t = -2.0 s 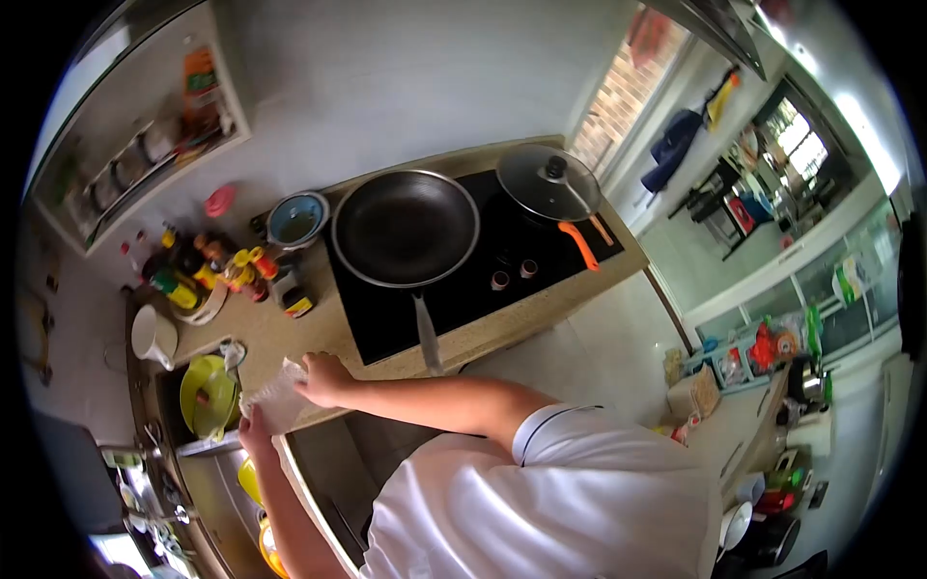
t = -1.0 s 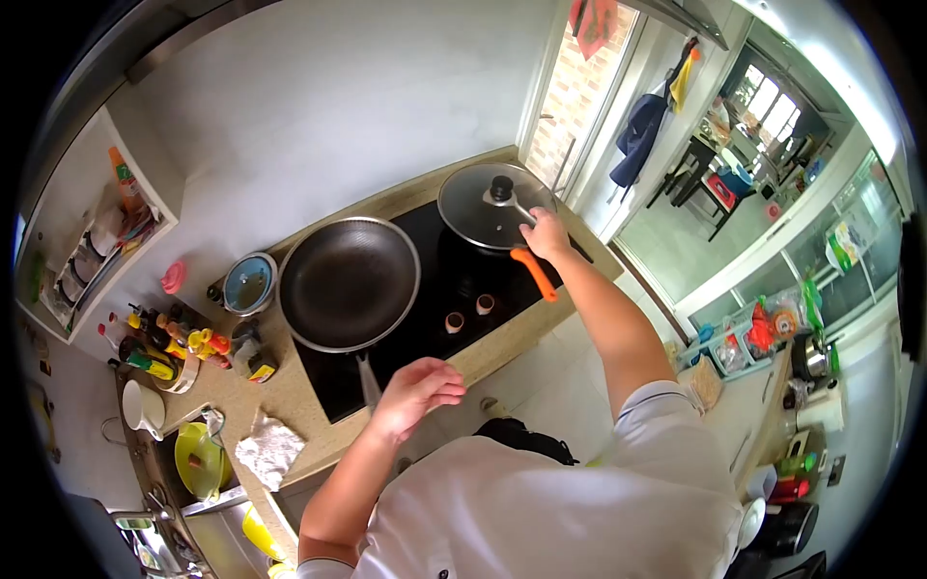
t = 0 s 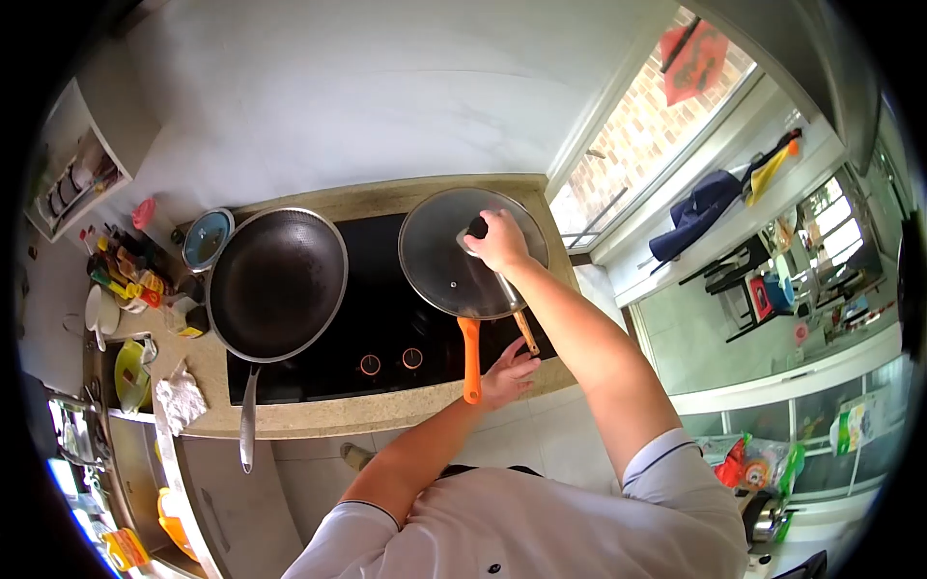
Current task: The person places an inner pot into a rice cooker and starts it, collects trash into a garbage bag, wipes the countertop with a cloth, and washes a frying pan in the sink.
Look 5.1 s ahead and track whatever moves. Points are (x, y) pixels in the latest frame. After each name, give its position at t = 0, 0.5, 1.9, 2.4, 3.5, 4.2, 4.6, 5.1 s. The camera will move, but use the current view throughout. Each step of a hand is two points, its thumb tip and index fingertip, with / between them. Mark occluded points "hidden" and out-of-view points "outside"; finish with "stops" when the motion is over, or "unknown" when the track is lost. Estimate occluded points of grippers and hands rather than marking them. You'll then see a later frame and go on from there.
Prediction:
white dishcloth: (180, 398) (180, 398) (180, 398) (180, 398) (180, 398) (180, 398) (180, 398) (144, 406)
glass lid with black knob: (472, 249) (573, 247) (497, 352) (497, 352) hidden hidden hidden hidden
black frying pan with orange handle: (466, 258) (466, 258) (310, 280) (138, 491) (130, 474) (126, 496) (126, 503) (129, 475)
metal spatula with wooden handle: (505, 289) (504, 286) (336, 330) (144, 506) (119, 471) (125, 448) (141, 461) hidden
left hand: (537, 359)/(536, 344) (523, 344)/(535, 343) (344, 450)/(350, 461) outside (155, 518)/(161, 525) (154, 542)/(159, 546) (156, 546)/(160, 549) (154, 521)/(159, 526)
right hand: (468, 236)/(484, 212) (610, 243)/(619, 245) (453, 389)/(440, 361) (160, 508)/(165, 505) (129, 468)/(128, 454) (145, 452)/(145, 447) (161, 468)/(161, 468) (153, 424)/(143, 409)

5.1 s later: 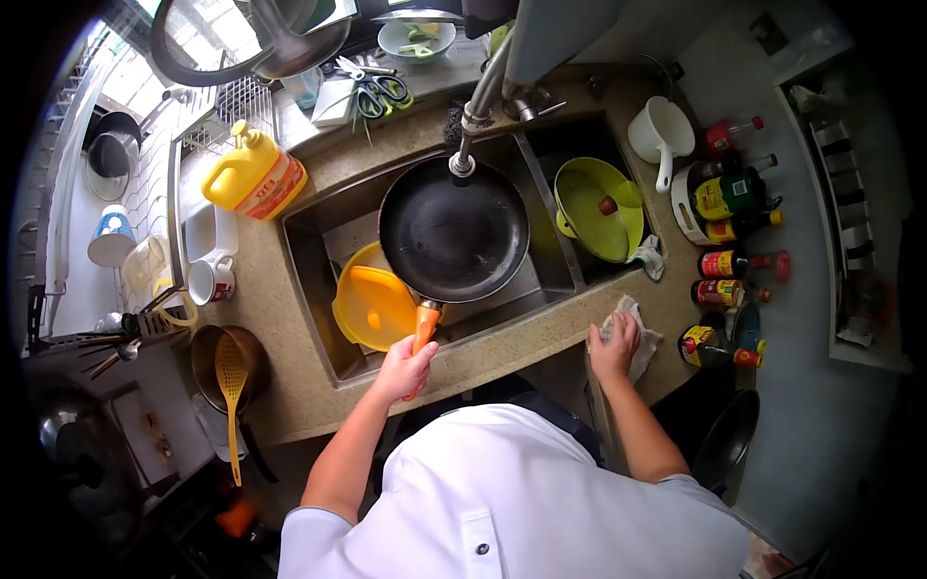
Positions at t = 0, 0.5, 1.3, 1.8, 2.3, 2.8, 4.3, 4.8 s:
white dishcloth: (632, 333) (610, 340) (610, 340) (610, 340) (610, 340) (610, 340) (316, 248) (239, 185)
black frying pan with orange handle: (453, 229) (468, 234) (466, 227) (467, 224) (443, 223) (465, 245) (425, 256) (415, 257)
left hand: (438, 345)/(433, 353) (446, 349)/(443, 356) (448, 336)/(441, 347) (452, 334)/(444, 342) (440, 342)/(434, 350) (445, 355)/(440, 365) (423, 358)/(415, 373) (424, 362)/(418, 376)
right hand: (596, 327)/(614, 312) (541, 133)/(549, 111) (566, 203)/(581, 186) (571, 233)/(588, 208) (540, 136)/(549, 125) (544, 128)/(551, 113) (316, 183)/(303, 206) (232, 129)/(235, 159)

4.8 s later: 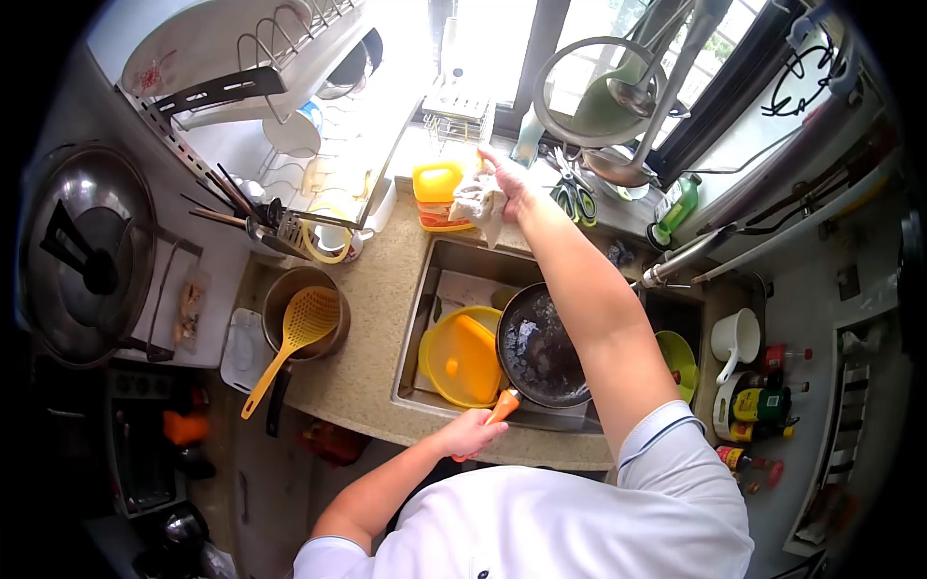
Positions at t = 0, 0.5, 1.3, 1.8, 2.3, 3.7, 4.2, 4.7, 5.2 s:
white dishcloth: (478, 201) (489, 212) (639, 422) (660, 431) (576, 403) (565, 386) (595, 420) (644, 432) (649, 407)
black frying pan with orange handle: (550, 345) (550, 342) (573, 343) (560, 339) (547, 323) (549, 294) (591, 321) (590, 331) (588, 320)
lime green cutting board: hidden hidden hidden (583, 372) (583, 372) (535, 379) (529, 372) stops
left hand: (507, 425)/(494, 432) (503, 420)/(491, 428) (512, 418)/(501, 422) (487, 404)/(477, 408) (472, 397)/(465, 401) (483, 369)/(471, 378) (525, 394)/(512, 401) (531, 406)/(518, 401) (523, 404)/(514, 400)
right hand: (478, 146)/(460, 169) (483, 163)/(466, 183) (640, 412)/(638, 404) (662, 414)/(658, 409) (572, 387)/(576, 390) (548, 378)/(553, 382) (607, 402)/(610, 403) (636, 426)/(639, 410) (637, 402)/(642, 387)

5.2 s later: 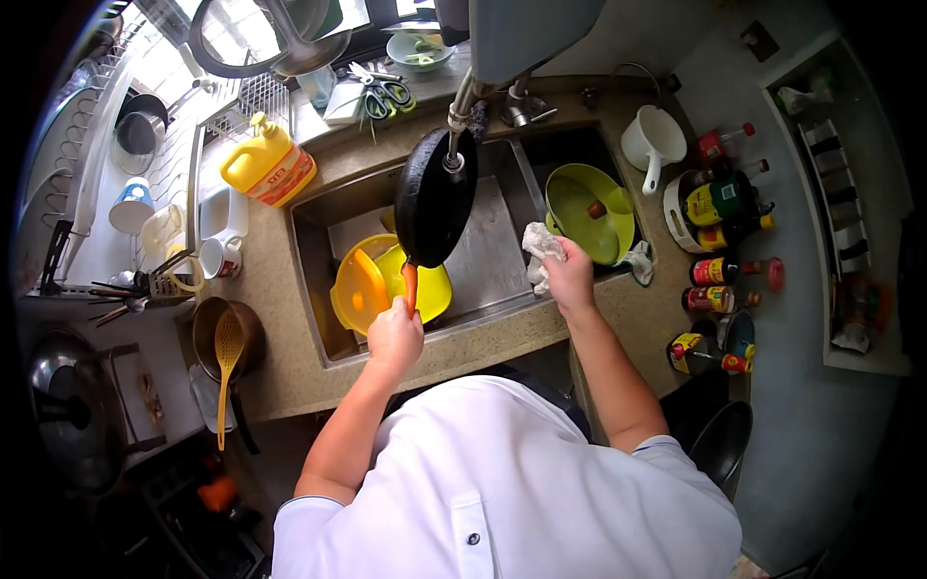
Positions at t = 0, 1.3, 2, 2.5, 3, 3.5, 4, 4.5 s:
white dishcloth: (542, 255) (429, 244) (443, 221) (445, 216) (464, 258) (487, 209) (475, 192) (439, 273)
black frying pan with orange handle: (436, 197) (478, 241) (458, 229) (482, 241) (457, 220) (459, 223) (468, 230) (473, 229)
left hand: (414, 313)/(404, 313) (433, 348)/(427, 350) (428, 338)/(422, 344) (441, 346)/(434, 354) (436, 332)/(430, 337) (435, 336)/(428, 342) (440, 342)/(432, 349) (432, 341)/(425, 348)
right hand: (543, 254)/(543, 235) (408, 290)/(416, 260) (428, 276)/(432, 254) (454, 224)/(457, 203) (433, 279)/(438, 285) (485, 215)/(486, 208) (464, 198)/(467, 192) (455, 292)/(444, 285)

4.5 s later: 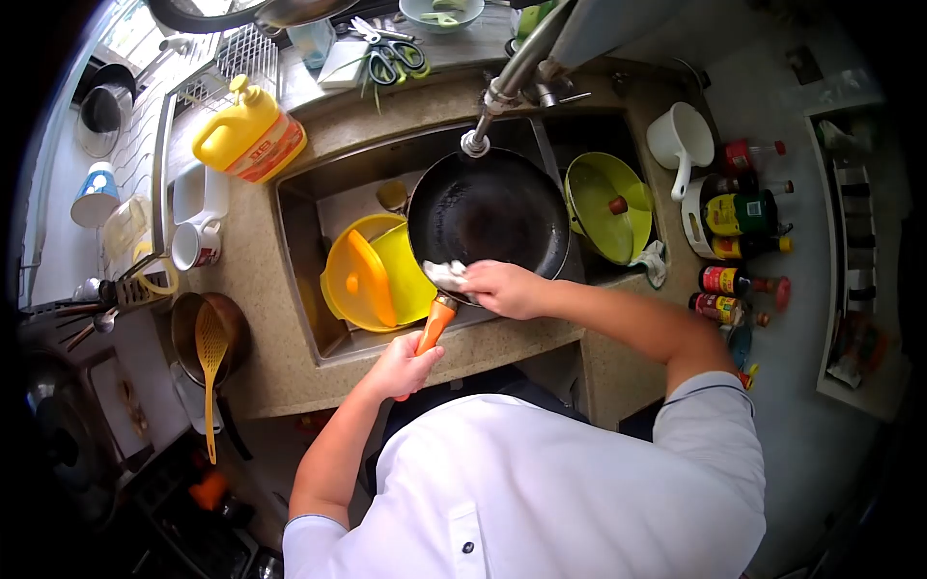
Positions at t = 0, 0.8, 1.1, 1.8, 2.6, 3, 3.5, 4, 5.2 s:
white dishcloth: (446, 275) (418, 235) (501, 215) (472, 262) (497, 256) (499, 254) (483, 244) (476, 226) (456, 181)
black frying pan with orange handle: (488, 226) (469, 237) (485, 241) (468, 233) (476, 255) (474, 256) (474, 256) (476, 216) (482, 210)
left hand: (439, 354)/(431, 360) (435, 357)/(428, 362) (435, 360)/(429, 364) (428, 356)/(418, 363) (437, 370)/(427, 375) (438, 372)/(429, 375) (437, 371)/(427, 377) (437, 339)/(430, 344) (452, 329)/(443, 337)
right hand: (465, 297)/(452, 288) (415, 243)/(408, 233) (505, 242)/(513, 231) (470, 274)/(471, 259) (503, 281)/(506, 272) (501, 276)/(506, 267) (490, 245)/(492, 237) (536, 160)/(537, 150) (444, 172)/(448, 164)

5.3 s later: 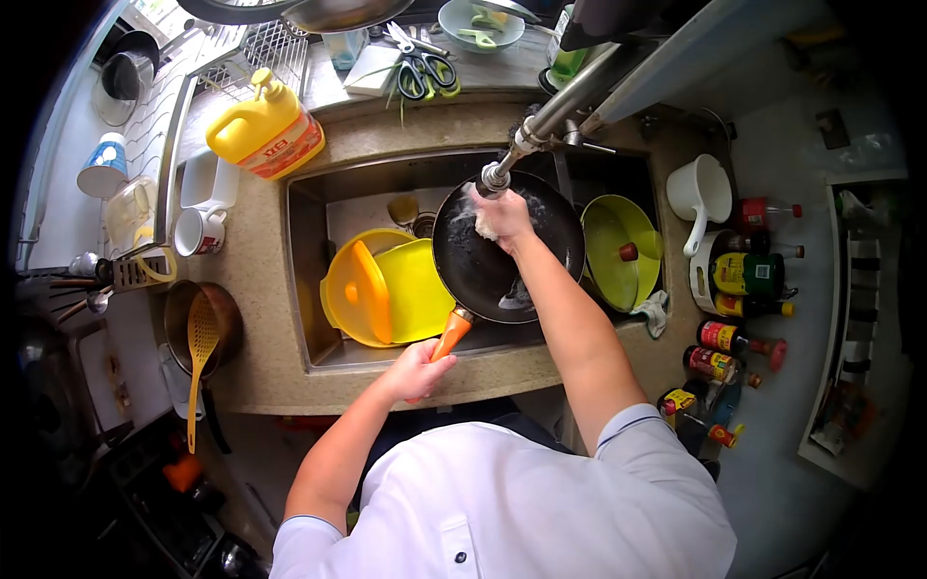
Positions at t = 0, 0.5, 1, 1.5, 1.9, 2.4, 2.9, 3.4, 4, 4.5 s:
white dishcloth: (485, 221) (480, 211) (479, 211) (449, 248) (478, 214) (496, 223) (475, 215) (429, 232) (474, 219) (512, 208)
black frying pan with orange handle: (508, 246) (487, 245) (489, 240) (487, 230) (465, 213) (442, 209) (461, 231) (509, 239) (499, 246) (476, 232)
left hand: (457, 358)/(446, 365) (442, 359)/(432, 365) (448, 351)/(437, 360) (440, 347)/(431, 352) (416, 342)/(405, 340) (394, 348)/(383, 348) (432, 354)/(423, 357) (454, 349)/(444, 357) (453, 356)/(441, 363) (441, 349)/(431, 355)
right hand: (472, 193)/(475, 193) (504, 164)/(517, 167) (500, 171)/(502, 168) (478, 276)/(465, 256) (448, 202)/(464, 183) (489, 197)/(482, 190) (485, 185)/(478, 192) (437, 256)/(431, 242) (461, 212)/(465, 201) (505, 228)/(497, 204)

